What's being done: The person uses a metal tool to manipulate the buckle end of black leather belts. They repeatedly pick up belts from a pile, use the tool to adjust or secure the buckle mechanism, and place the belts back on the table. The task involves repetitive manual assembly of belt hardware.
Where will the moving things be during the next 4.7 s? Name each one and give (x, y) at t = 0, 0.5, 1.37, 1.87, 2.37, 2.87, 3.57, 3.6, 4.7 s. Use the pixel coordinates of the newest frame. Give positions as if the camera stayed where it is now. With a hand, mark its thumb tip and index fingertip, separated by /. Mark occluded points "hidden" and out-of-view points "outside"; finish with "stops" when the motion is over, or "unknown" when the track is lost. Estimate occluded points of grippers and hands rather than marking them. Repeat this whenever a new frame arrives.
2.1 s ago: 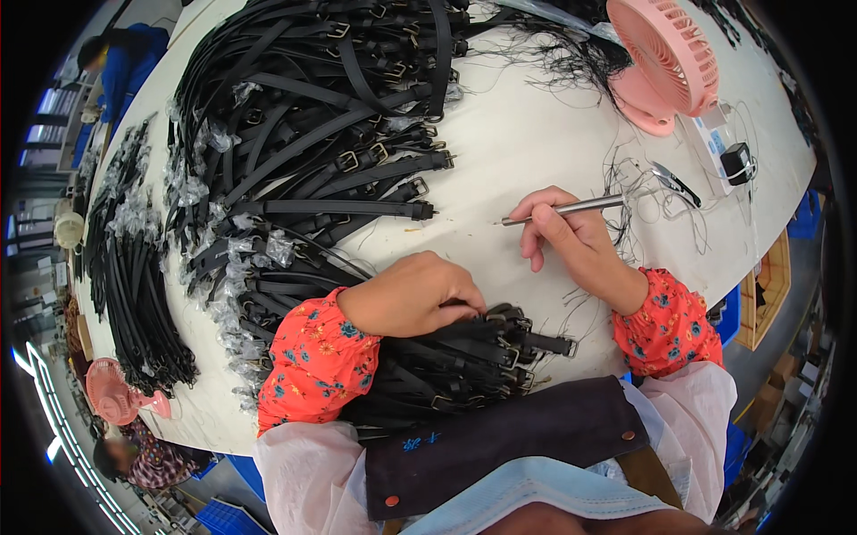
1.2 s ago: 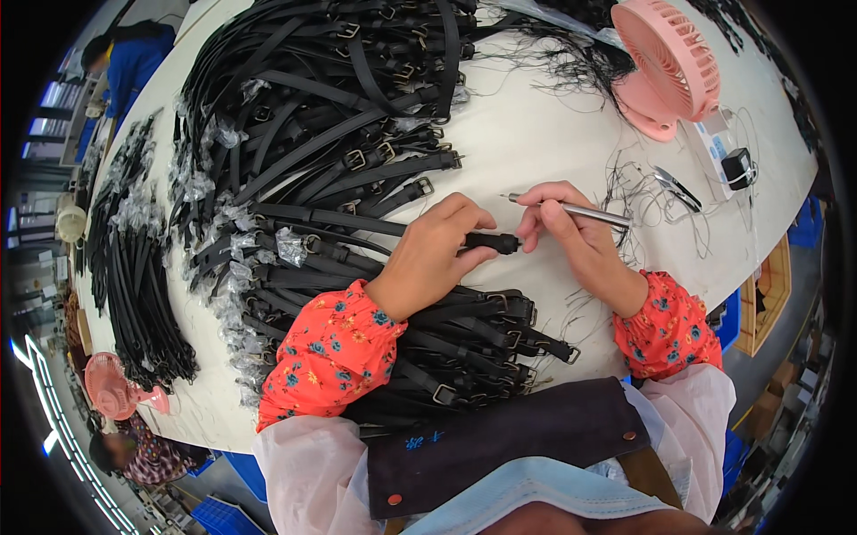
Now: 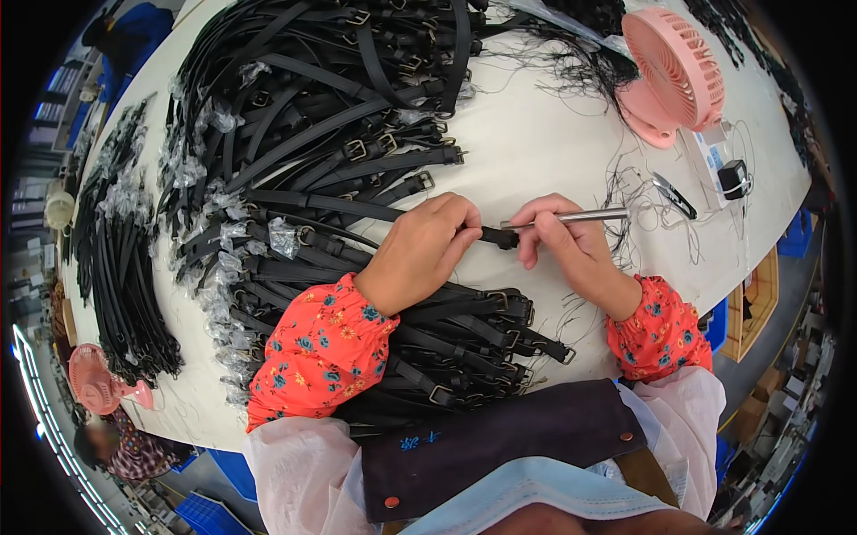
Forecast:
silver pen-shaped metal tool: (565, 218) (534, 239) (552, 217) (551, 218) (562, 211) (556, 216) (553, 217) (553, 217) (569, 210)
left hand: (472, 233)/(470, 225) (469, 228)/(467, 222) (474, 237)/(470, 227) (473, 237)/(469, 229) (482, 241)/(483, 226) (472, 244)/(469, 238) stops
right hand: (543, 217)/(514, 225) (508, 255)/(505, 231) (532, 216)/(511, 231) (529, 217)/(511, 236) (542, 210)/(518, 226) (533, 215)/(512, 232) (530, 218)/(510, 234) (530, 218)/(510, 235) (551, 207)/(522, 215)

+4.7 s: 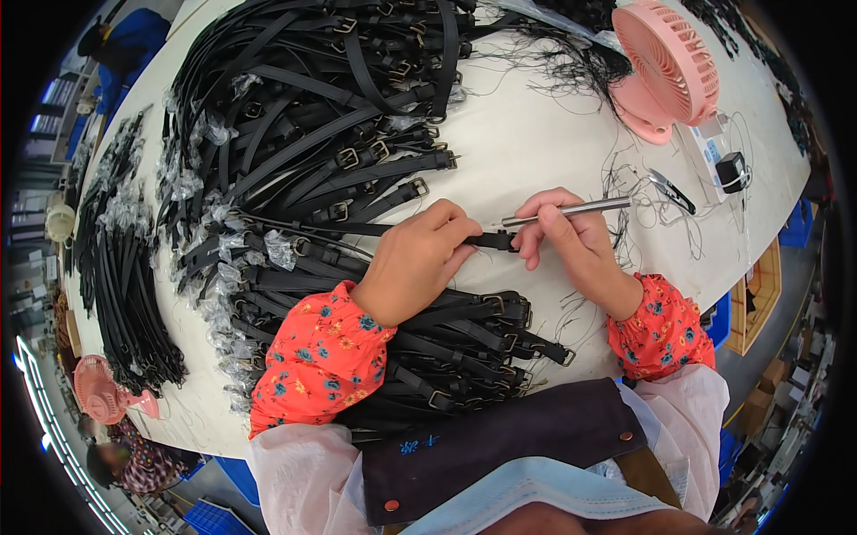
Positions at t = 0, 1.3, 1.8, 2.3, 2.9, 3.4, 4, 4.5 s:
silver pen-shaped metal tool: (564, 211) (553, 216) (547, 221) (546, 223) (550, 218) (552, 218) (541, 256) (566, 231)
black leather belt with buckle: (354, 227) (353, 228) (353, 228) (354, 228) (353, 228) (354, 228) (411, 289) hidden
black leather belt with buckle: (391, 199) (391, 199) (391, 199) (391, 199) (391, 199) (391, 199) (409, 192) (475, 243)
right hand: (545, 208)/(517, 217) (532, 215)/(510, 229) (527, 219)/(505, 236) (525, 222)/(502, 240) (526, 218)/(504, 230) (528, 218)/(505, 229) (516, 263)/(495, 252) (546, 233)/(518, 216)

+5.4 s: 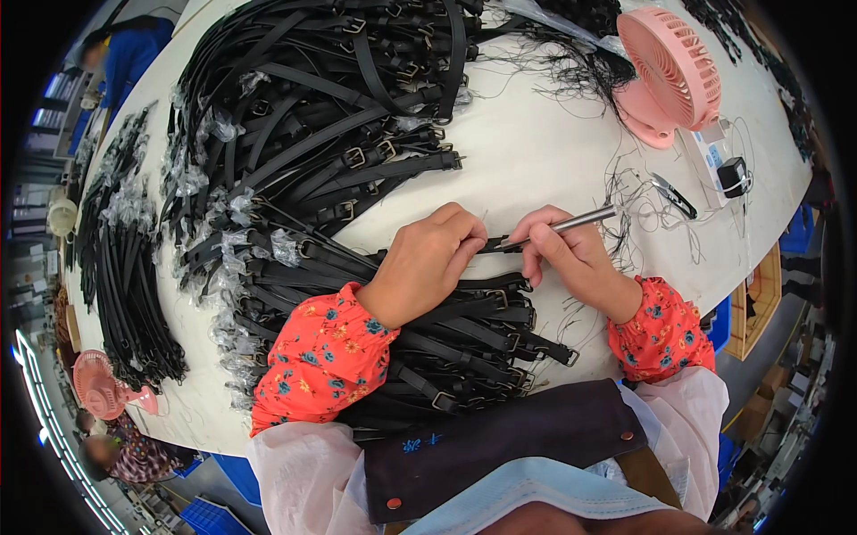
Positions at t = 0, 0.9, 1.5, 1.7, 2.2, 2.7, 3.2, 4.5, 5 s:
left hand: (476, 243)/(476, 239) (474, 243)/(471, 239) (466, 250)/(465, 244) (465, 250)/(465, 245) (460, 244)/(459, 232) (461, 256)/(456, 245) (470, 256)/(469, 242) (464, 243)/(462, 235) (464, 241)/(460, 232)
right hand: (535, 225)/(514, 241) (529, 232)/(509, 246) (530, 231)/(508, 241) (530, 231)/(507, 241) (541, 227)/(515, 232) (547, 227)/(519, 223) (543, 226)/(516, 227) (529, 232)/(506, 237) (528, 233)/(506, 239)

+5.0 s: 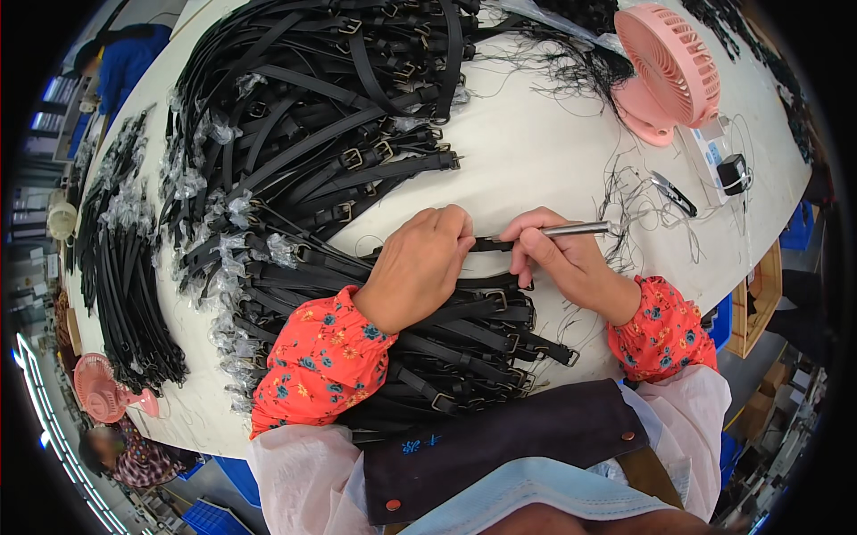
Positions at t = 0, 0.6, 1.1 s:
silver pen-shaped metal tool: (550, 231) (545, 249) (541, 257)
black leather belt with buckle: (481, 245) (468, 294) (451, 265)
black leather belt with buckle: (335, 214) (335, 214) (336, 231)
left hand: (463, 241)/(458, 233) (443, 280)/(446, 261) (334, 243)/(326, 218)
right hand: (527, 232)/(504, 239) (523, 256)/(500, 244) (521, 265)/(497, 252)

